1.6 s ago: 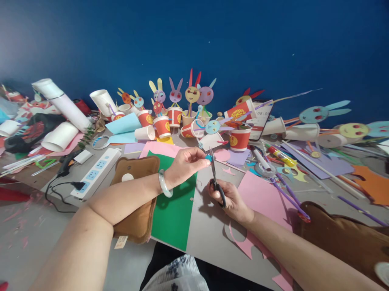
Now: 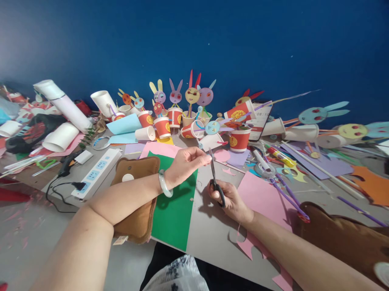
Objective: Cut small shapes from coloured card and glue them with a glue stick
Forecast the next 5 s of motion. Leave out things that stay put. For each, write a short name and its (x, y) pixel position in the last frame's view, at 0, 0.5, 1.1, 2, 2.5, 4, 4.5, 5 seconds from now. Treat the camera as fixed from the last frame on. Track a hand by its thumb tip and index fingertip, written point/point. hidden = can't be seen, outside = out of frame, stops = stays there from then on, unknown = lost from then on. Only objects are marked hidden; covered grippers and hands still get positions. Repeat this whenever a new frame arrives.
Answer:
left hand: (210, 154)/(206, 161) (213, 162)/(205, 162) (211, 160)/(204, 162) (212, 163)/(207, 164) (211, 163)/(205, 164) stops

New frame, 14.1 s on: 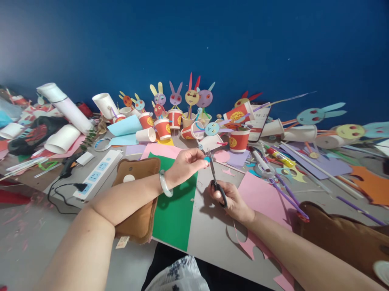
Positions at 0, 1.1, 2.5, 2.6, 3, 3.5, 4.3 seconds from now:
black-handled scissors: (215, 179) (214, 180) (214, 180) (214, 180) (213, 179) (223, 170) (225, 170)
small blue card piece: (207, 159) (206, 161) (206, 159) (206, 159) (205, 159) (206, 157) (210, 178)
left hand: (208, 162)/(204, 163) (208, 164)/(203, 165) (205, 161)/(203, 161) (205, 161)/(203, 161) (205, 161)/(202, 160) (205, 157)/(203, 162) (207, 175)/(204, 179)
right hand: (213, 192)/(216, 198) (213, 192)/(216, 199) (212, 191)/(215, 199) (212, 191)/(216, 199) (212, 191)/(215, 199) (225, 171)/(219, 186) (212, 178)/(212, 181)

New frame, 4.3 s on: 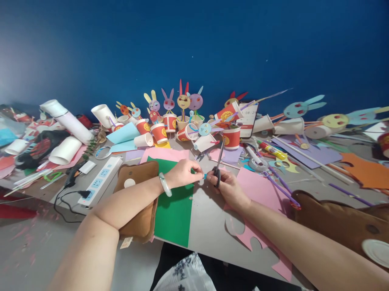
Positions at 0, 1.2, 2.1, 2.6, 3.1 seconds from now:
black-handled scissors: (218, 167) (206, 177) (223, 164) stops
small blue card piece: (205, 175) (191, 179) stops
left hand: (202, 173)/(201, 177) (184, 173)/(187, 174) (188, 178)/(198, 184) (184, 180)/(188, 184) (184, 168)/(185, 175)
right hand: (207, 175)/(208, 179) (204, 182)/(205, 188) (211, 169)/(215, 174) stops

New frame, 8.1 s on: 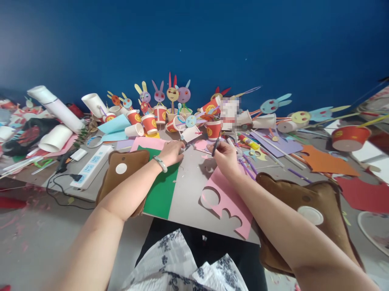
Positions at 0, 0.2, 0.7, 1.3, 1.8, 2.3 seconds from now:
black-handled scissors: (217, 141) (213, 144) (200, 151) stops
left hand: (183, 155)/(184, 149) (184, 156)/(184, 152) (171, 150)/(175, 152) (170, 153)/(176, 155) (170, 155)/(178, 152) (170, 154)/(177, 151)
right hand: (208, 145)/(212, 150) (205, 149)/(209, 154) (199, 157)/(206, 161) stops

